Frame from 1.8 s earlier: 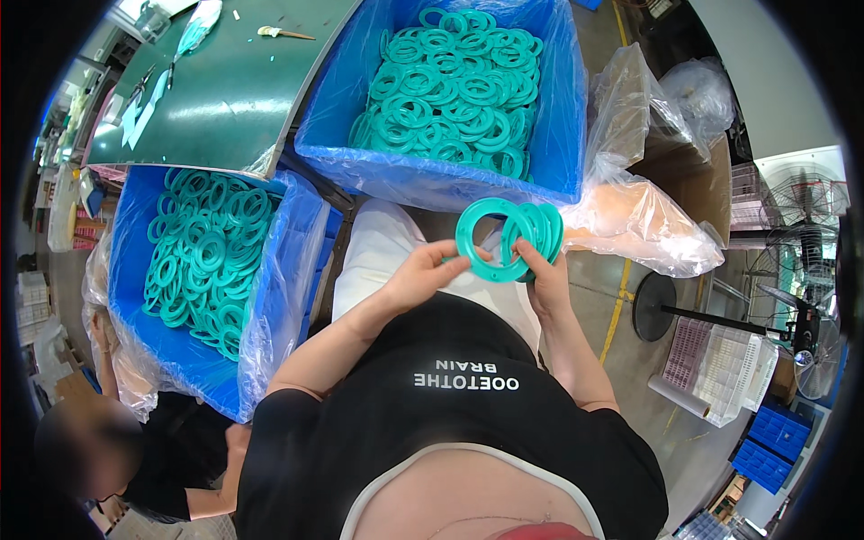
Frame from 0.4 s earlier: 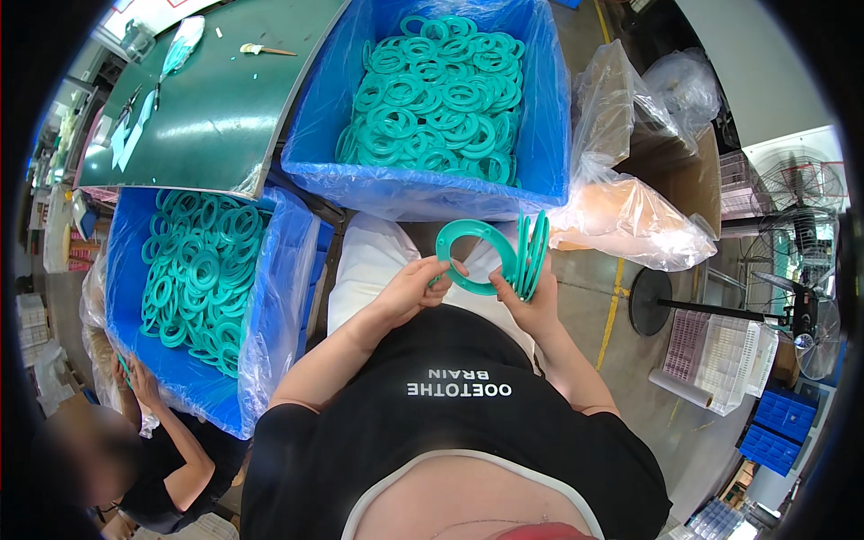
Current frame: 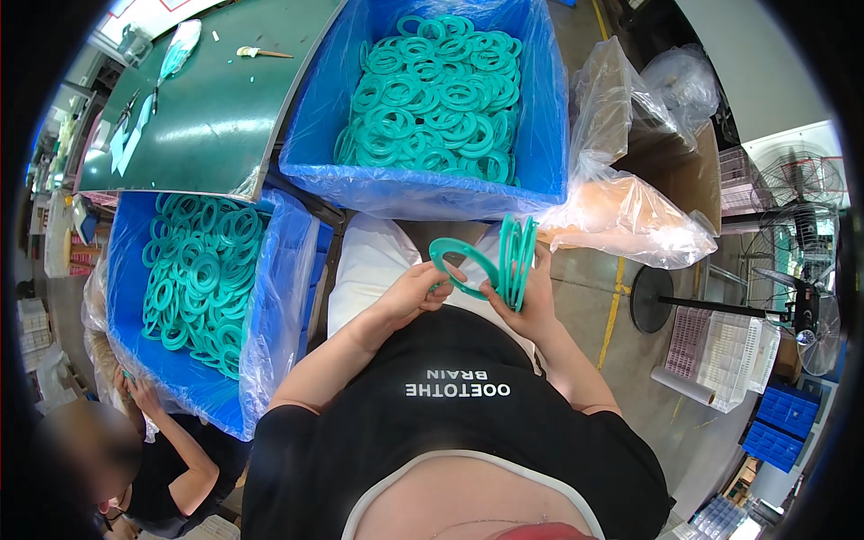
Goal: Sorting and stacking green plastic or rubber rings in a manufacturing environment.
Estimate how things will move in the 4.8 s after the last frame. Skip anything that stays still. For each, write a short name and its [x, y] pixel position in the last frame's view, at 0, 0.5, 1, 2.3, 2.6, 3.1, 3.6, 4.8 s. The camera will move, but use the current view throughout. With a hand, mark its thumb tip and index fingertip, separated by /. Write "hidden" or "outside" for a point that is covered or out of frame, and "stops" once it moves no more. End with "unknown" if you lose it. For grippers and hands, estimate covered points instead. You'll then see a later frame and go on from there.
bunch of green plastic rings: [497, 265] [511, 245] [490, 248] [476, 245] [464, 234] [473, 235] [512, 219] [465, 216]
left hand: [446, 273]/[461, 277] [449, 284]/[470, 281] [438, 250]/[450, 273] [439, 248]/[453, 258] [438, 264]/[452, 265] [438, 245]/[450, 257] [463, 264]/[483, 256] [405, 244]/[417, 245]
right hand: [486, 287]/[494, 285] [531, 258]/[532, 245] [477, 296]/[489, 276] [495, 248]/[484, 247] [485, 247]/[489, 237] [472, 260]/[476, 255] [528, 232]/[532, 219] [501, 216]/[491, 216]

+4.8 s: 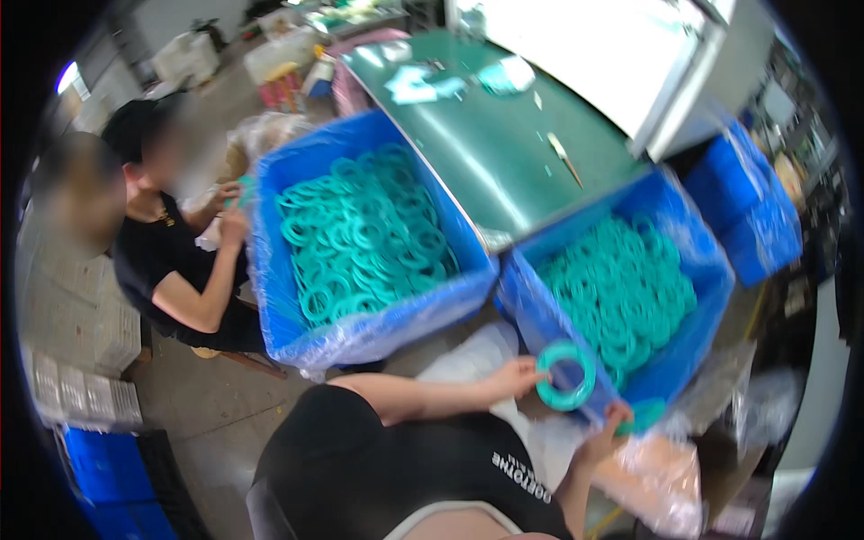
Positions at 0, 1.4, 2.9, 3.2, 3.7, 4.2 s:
bunch of green plastic rings: [594, 389] [567, 371] [536, 338] [536, 340] [569, 359] hidden
left hand: [546, 373]/[549, 379] [547, 364]/[549, 381] [507, 319]/[504, 327] [507, 321]/[507, 333] [515, 336]/[520, 345] [406, 500]/outside
right hand: [612, 407]/[605, 402] [580, 379]/[573, 381] [521, 354]/[523, 350] [524, 355]/[527, 351] [571, 370]/[569, 366] [597, 409]/[595, 404]

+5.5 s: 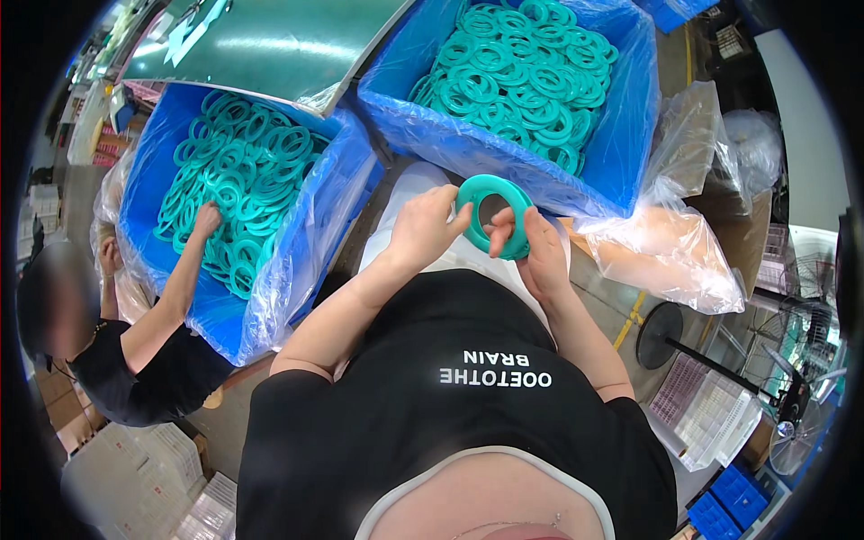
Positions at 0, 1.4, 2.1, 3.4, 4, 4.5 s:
bunch of green plastic rings: [493, 216] [470, 225] [569, 203] [493, 201] [732, 192] hidden
small green plastic scraps: hidden hidden [464, 222] hidden [472, 254] [388, 240]
left hand: [466, 205]/[459, 198] [454, 211]/[447, 206] [482, 206]/[498, 207] [475, 220]/[480, 226] [487, 244]/[497, 251] [393, 219]/[395, 239]
right hand: [530, 210]/[499, 226] [479, 209]/[481, 217] [616, 202]/[590, 203] [493, 225]/[490, 223] [716, 190]/[699, 178] [451, 103]/[438, 84]

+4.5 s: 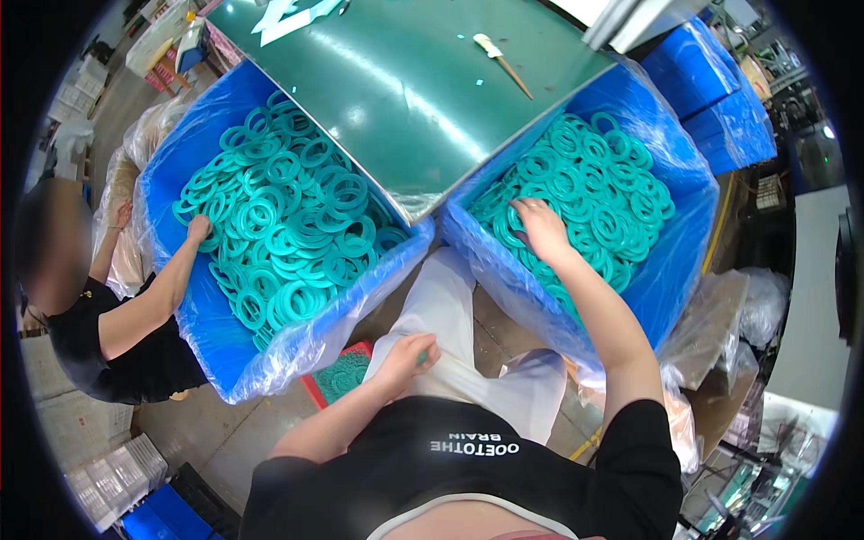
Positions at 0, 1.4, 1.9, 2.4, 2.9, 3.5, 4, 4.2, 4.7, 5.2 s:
bunch of green plastic rings: hidden [512, 312] [501, 369] [511, 381] [667, 393] [535, 377] [530, 368] [520, 374] [542, 388] [670, 418]
small green plastic scraps: [423, 356] hidden hidden hidden [478, 370] hidden hidden hidden hidden hidden
left hand: [434, 338]/[430, 358] [456, 315]/[473, 319] [459, 351]/[472, 363] [474, 354]/[474, 351] [494, 347]/[492, 364] [487, 362]/[490, 376] [493, 375]/[501, 377] [487, 381]/[497, 385] [511, 386]/[512, 389] [520, 396]/[527, 408]
right hand: [521, 230]/[517, 206] [543, 313]/[546, 290] [518, 366]/[516, 350] [519, 392]/[523, 376] [690, 410]/[678, 401] [560, 377]/[543, 386] [543, 368]/[541, 368] [539, 378]/[538, 377] [557, 399]/[560, 394] [672, 430]/[664, 429]

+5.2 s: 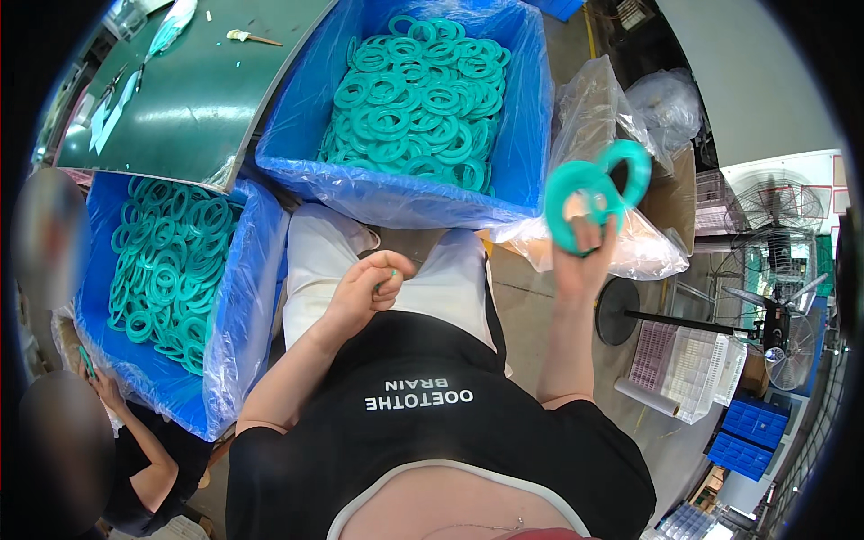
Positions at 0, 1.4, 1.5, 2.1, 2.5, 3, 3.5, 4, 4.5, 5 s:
bunch of green plastic rings: [583, 207] [406, 273] [406, 274] [477, 233] [456, 233] [391, 277] [413, 271] [420, 279] [449, 254] [417, 267]
left hand: [392, 273]/[405, 279] [365, 256]/[381, 273] [368, 257]/[380, 273] [352, 244]/[367, 251] [378, 251]/[391, 265] [365, 250]/[384, 261] [368, 266]/[383, 274] [386, 273]/[388, 283] [360, 256]/[370, 263] [374, 256]/[382, 274]
right hand: [597, 219]/[584, 221] [423, 268]/[421, 252] [423, 268]/[421, 254] [520, 235]/[507, 228] [482, 266]/[467, 256] [397, 346]/[403, 297] [432, 268]/[431, 262] [438, 275]/[436, 273] [483, 257]/[478, 251] [420, 304]/[425, 280]

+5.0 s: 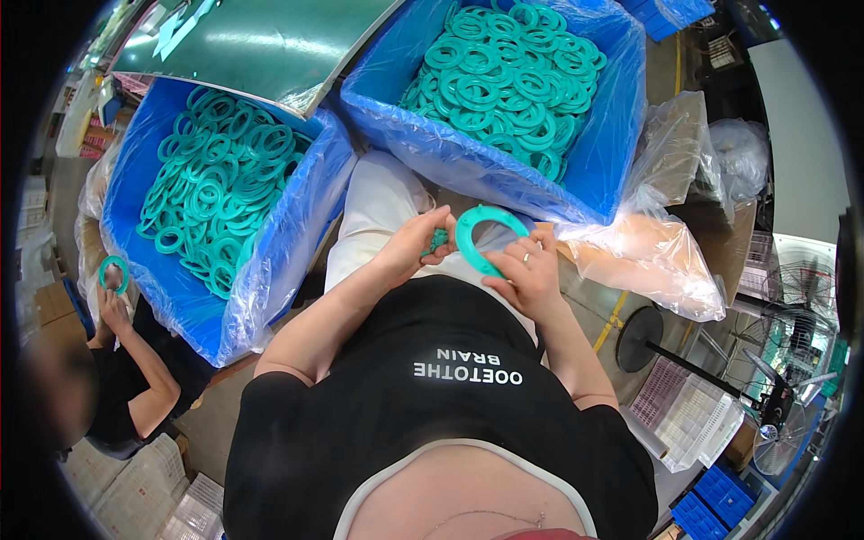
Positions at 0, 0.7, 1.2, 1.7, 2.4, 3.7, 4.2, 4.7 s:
bunch of green plastic rings: [491, 242] [473, 267] [674, 200] hidden hidden hidden hidden hidden
bunch of green plastic rings: hidden hidden hidden hidden [475, 101] [543, 85] [486, 190] [522, 235]
left hand: [448, 220]/[452, 239] [457, 240]/[459, 254] [443, 211]/[447, 224] [437, 212]/[431, 234] [420, 207]/[421, 222] [318, 317]/[318, 328] [315, 262]/[322, 248] [445, 206]/[464, 226]
right hand: [485, 280]/[496, 257] [474, 314]/[476, 290] [656, 237]/[662, 225] [505, 125]/[503, 98] [465, 131]/[468, 112] [526, 78]/[534, 67] [478, 178]/[489, 158] [522, 217]/[518, 217]

